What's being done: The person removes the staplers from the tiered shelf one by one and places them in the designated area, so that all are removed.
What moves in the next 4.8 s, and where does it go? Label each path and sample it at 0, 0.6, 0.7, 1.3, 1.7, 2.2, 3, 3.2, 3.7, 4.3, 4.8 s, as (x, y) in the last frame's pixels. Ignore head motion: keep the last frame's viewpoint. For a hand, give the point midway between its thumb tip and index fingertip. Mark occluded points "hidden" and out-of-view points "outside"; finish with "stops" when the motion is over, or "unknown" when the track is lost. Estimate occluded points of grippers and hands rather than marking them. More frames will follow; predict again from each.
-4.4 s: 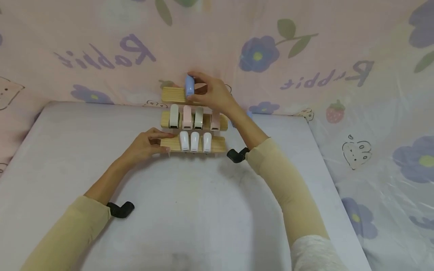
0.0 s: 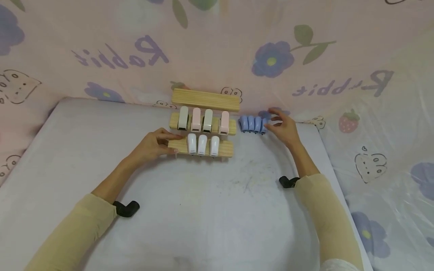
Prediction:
pink mini stapler: (224, 123) (224, 123) (224, 123) (224, 123) (224, 123) (224, 123) (224, 121) (224, 122) (230, 122) (240, 124) (248, 125)
right hand: (269, 117) (259, 117) (257, 118) (246, 122) (238, 123) (229, 121) (224, 122) (225, 122) (232, 123) (241, 124) (249, 124)

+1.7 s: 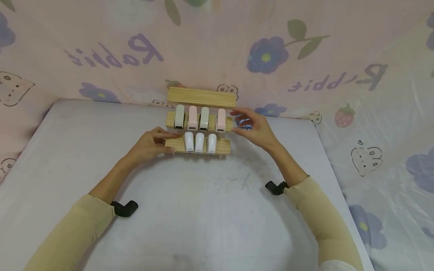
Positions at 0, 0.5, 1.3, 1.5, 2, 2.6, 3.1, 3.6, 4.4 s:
pink mini stapler: (221, 120) (221, 120) (220, 119) (220, 119) (227, 120) (236, 121) (244, 122) (248, 127) (245, 134)
right hand: (235, 120) (225, 119) (221, 120) (221, 120) (228, 120) (238, 121) (245, 122) (250, 127) (247, 133)

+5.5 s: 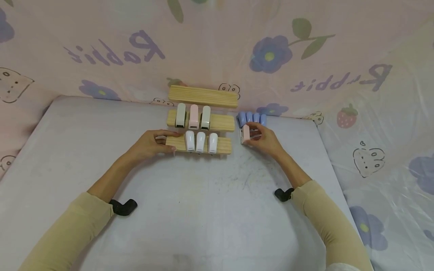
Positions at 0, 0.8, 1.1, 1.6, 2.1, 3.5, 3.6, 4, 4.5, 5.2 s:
pale green mini stapler: (205, 117) (205, 117) (205, 117) (205, 117) (205, 117) (205, 117) (205, 117) (207, 117) (213, 118) (224, 120)
right hand: (248, 133) (250, 121) (246, 116) (238, 115) (223, 117) (205, 117) (205, 117) (207, 117) (212, 118) (224, 121)

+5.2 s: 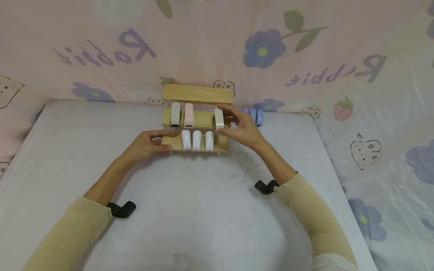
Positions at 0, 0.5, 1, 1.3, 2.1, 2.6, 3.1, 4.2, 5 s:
pale green mini stapler: (219, 118) (228, 118) (236, 120) (239, 121) (249, 125) (254, 127) (253, 128) (250, 131) (251, 131)
right hand: (219, 118) (229, 118) (236, 120) (239, 121) (251, 125) (256, 126) (255, 128) (253, 129) (259, 122)

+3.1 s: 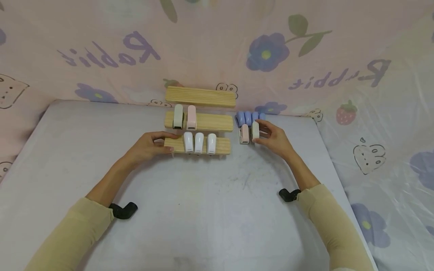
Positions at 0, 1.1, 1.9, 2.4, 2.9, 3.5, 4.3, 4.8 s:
right hand: (257, 131) (255, 132) (262, 125) (256, 121) (244, 118) (229, 116) (210, 115) (201, 117)

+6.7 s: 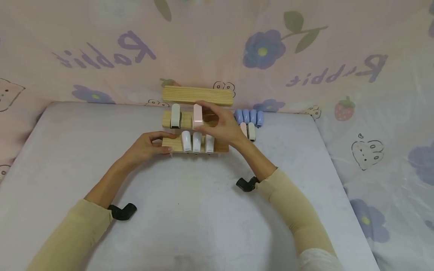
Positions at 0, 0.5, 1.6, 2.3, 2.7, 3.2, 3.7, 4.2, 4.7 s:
pink mini stapler: (198, 115) (210, 115) (235, 118) (247, 124) (252, 126) (258, 127) (263, 128) (262, 132) (260, 133)
right hand: (197, 115) (211, 115) (237, 118) (248, 123) (253, 126) (261, 126) (265, 127) (265, 131) (263, 132)

